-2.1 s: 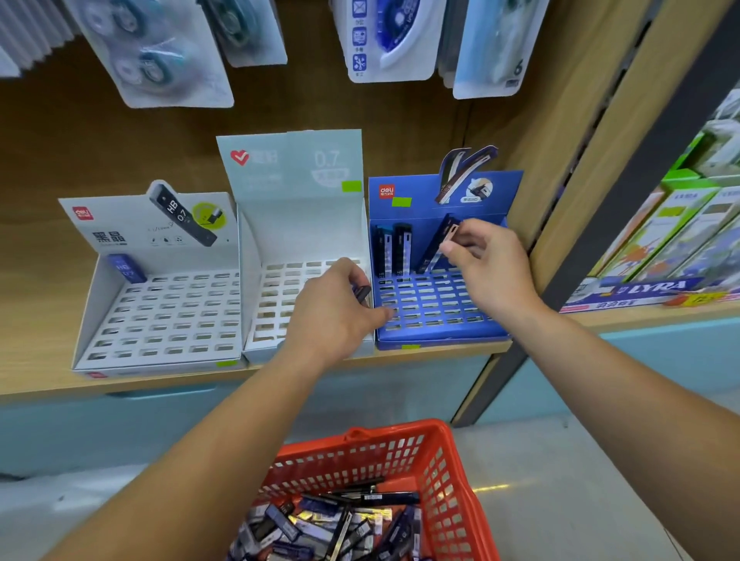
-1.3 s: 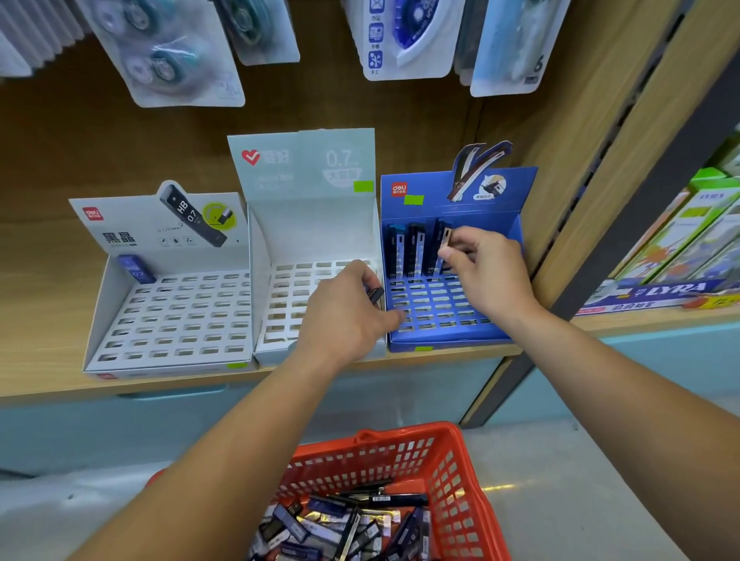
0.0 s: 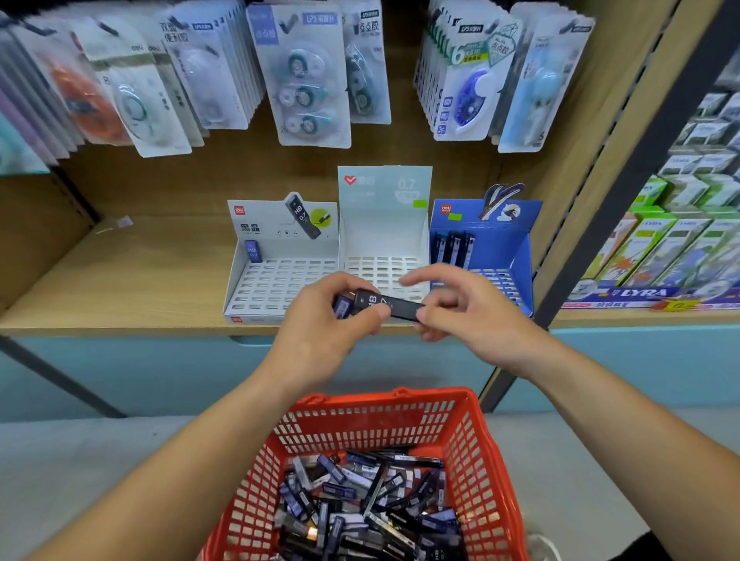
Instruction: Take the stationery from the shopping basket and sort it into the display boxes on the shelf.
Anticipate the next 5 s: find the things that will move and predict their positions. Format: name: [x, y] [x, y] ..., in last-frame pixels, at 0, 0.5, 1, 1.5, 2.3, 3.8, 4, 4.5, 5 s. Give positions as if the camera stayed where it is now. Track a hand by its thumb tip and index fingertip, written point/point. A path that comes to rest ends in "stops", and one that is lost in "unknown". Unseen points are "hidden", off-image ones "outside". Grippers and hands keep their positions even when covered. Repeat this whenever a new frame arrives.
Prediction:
short black HB lead case: [390, 305] [376, 296] [284, 259] [272, 252] stops
short purple lead case: [343, 305] [307, 295] [208, 298] [205, 286] [208, 288] [256, 254] stops
left hand: [383, 305]/[377, 296] [316, 305]/[333, 279] [217, 285]/[220, 274] [208, 293]/[212, 277] [204, 289]/[206, 280] [244, 297]/[233, 282] [244, 297]/[233, 283] [240, 310]/[224, 288] [329, 514]/[308, 483]
right hand: [416, 312]/[403, 292] [375, 302]/[368, 292] [276, 252]/[276, 233] [272, 248]/[266, 241] [231, 269]/[220, 272] [261, 247]/[256, 243] [250, 244]/[245, 241] [267, 281]/[271, 264] [396, 494]/[403, 463]

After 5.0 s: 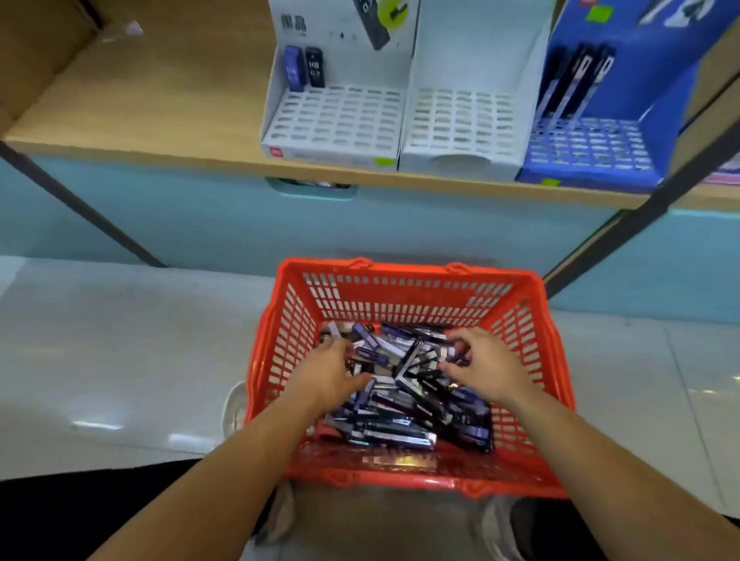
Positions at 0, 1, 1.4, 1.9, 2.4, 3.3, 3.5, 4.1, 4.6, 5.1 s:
long black lead tube: [408, 359] [408, 359] [397, 355] [380, 337] [372, 328] hidden hidden [378, 343] [363, 337] [361, 336]
left hand: [369, 372]/[347, 344] [394, 373]/[386, 339] [390, 371]/[384, 347] [378, 354]/[376, 337] [367, 343]/[370, 341] [401, 344]/[402, 345] [386, 342]/[392, 347] [399, 347]/[397, 352] [380, 334]/[379, 336] [395, 345]/[384, 339]
right hand: [439, 364]/[447, 338] [393, 366]/[412, 344] [393, 380]/[403, 368] [403, 376]/[405, 366] [401, 370]/[406, 365] [398, 353]/[391, 346] [401, 354]/[397, 351] [400, 353]/[395, 351] [398, 359]/[393, 350] [388, 358]/[383, 355]

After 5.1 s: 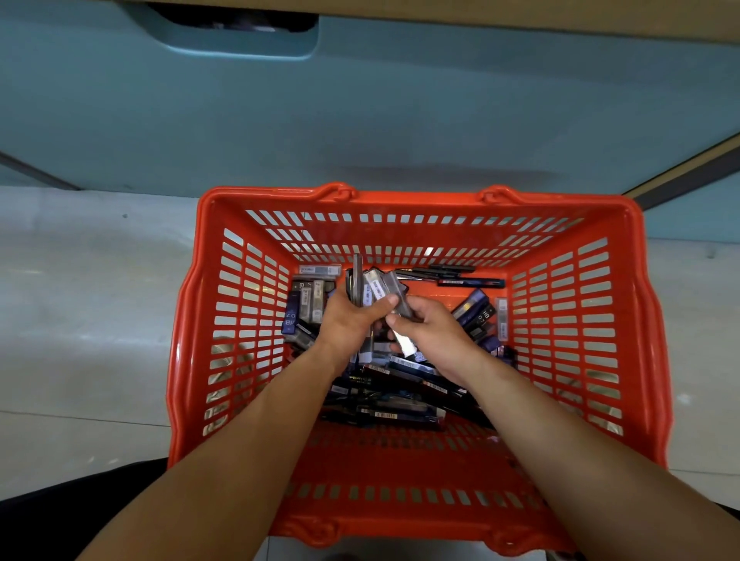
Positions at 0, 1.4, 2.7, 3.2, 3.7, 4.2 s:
long black lead tube: [349, 286] hidden outside outside outside outside

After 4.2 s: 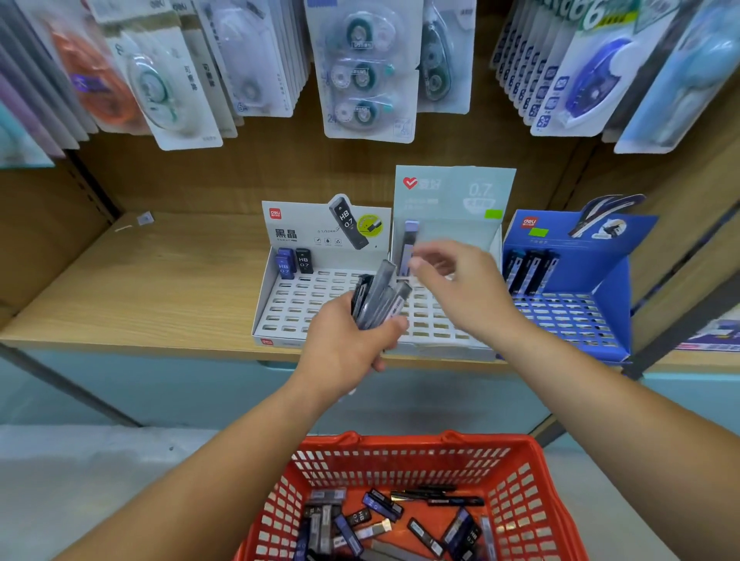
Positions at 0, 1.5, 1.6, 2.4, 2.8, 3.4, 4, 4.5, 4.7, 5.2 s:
grey lead tube with lilac cap: hidden [449, 323] [456, 306] [439, 250] [423, 251] stops
grey lead tube with lilac cap: hidden hidden hidden [363, 311] [359, 301] [412, 321] [413, 336] [426, 251] [423, 248] [409, 253]
grey lead tube with lilac cap: [376, 295] [366, 299] [368, 302] [350, 298] [349, 293] [378, 297] [365, 284] [355, 301] stops
long black lead tube: [361, 296] [356, 300] [359, 305] [340, 301] [336, 297] [362, 301] [351, 289] [339, 307] [337, 308] [332, 305]
left hand: [400, 317]/[387, 318] [383, 325]/[380, 317] [383, 331]/[381, 319] [369, 305]/[371, 307] [361, 313]/[366, 301] [400, 318]/[386, 316] [388, 296]/[377, 303] [352, 317]/[362, 313] [349, 317]/[360, 314] [346, 313]/[355, 310]
right hand: [415, 261]/[407, 259] [441, 334]/[445, 262] [449, 304]/[451, 252] [451, 233]/[452, 222] [435, 232]/[424, 219] [438, 306]/[436, 297] [414, 346]/[414, 333] [443, 230]/[452, 211] [439, 232]/[446, 217] [420, 240]/[416, 224]

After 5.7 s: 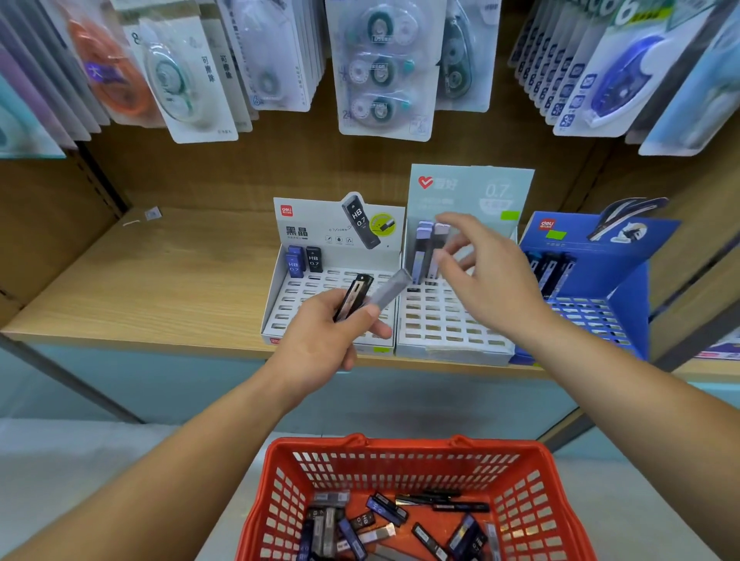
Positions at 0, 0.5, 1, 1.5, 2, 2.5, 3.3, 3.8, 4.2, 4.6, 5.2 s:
grey lead tube with lilac cap: [385, 294] [436, 327] [445, 348] [454, 266] [435, 260] [418, 267] stops
long black lead tube: [353, 298] [382, 302] [393, 297] [381, 309] [372, 315] [371, 306] [538, 348] [625, 294] [568, 283] [562, 282] [553, 282]
left hand: [372, 303]/[376, 307] [411, 308]/[397, 323] [434, 327]/[421, 307] [394, 324]/[390, 315] [384, 328]/[381, 315] [382, 319]/[378, 300] [517, 365]/[522, 369] [537, 326]/[516, 294] [529, 339]/[499, 292] stops
right hand: [438, 250]/[433, 214] [475, 329]/[469, 328] [450, 345]/[444, 339] [464, 251]/[475, 214] [450, 247]/[457, 225] [428, 258]/[419, 241] [591, 327]/[586, 306] [664, 273]/[660, 251] [591, 270]/[593, 256] [590, 269]/[580, 253] [570, 269]/[559, 250]

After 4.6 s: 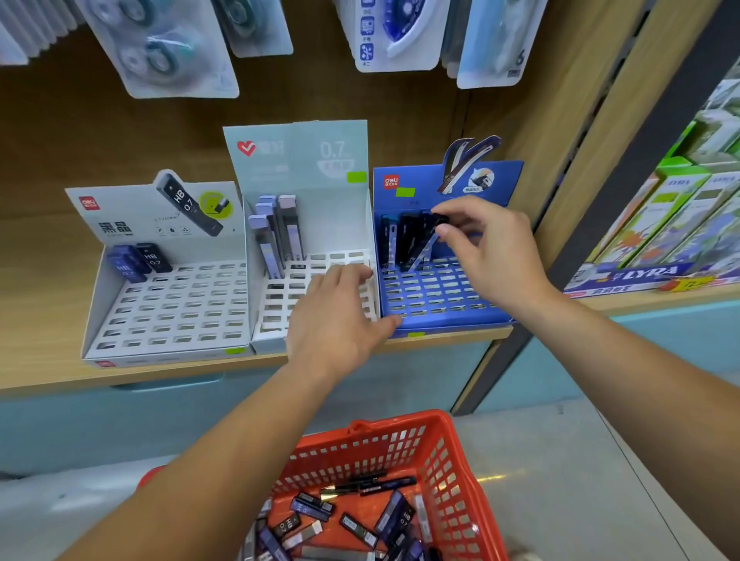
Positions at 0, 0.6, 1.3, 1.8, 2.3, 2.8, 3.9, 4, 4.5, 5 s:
bunch of grey and black lead tubes: hidden hidden hidden hidden hidden outside [343, 529] [341, 527] [339, 533] [343, 537]
left hand: [398, 309]/[366, 262] [397, 308]/[366, 263] [400, 310]/[368, 266] [306, 526]/[294, 488] outside/[285, 554] outside outside/[314, 557] outside outside [306, 549]/[309, 542]
right hand: [441, 225]/[430, 209] [426, 227]/[413, 208] [414, 253]/[405, 208] [381, 501]/[387, 469] outside/[352, 533] outside/[324, 556] [326, 555]/[334, 539] [325, 551]/[331, 535] [317, 538]/[325, 523] [332, 555]/[331, 533]

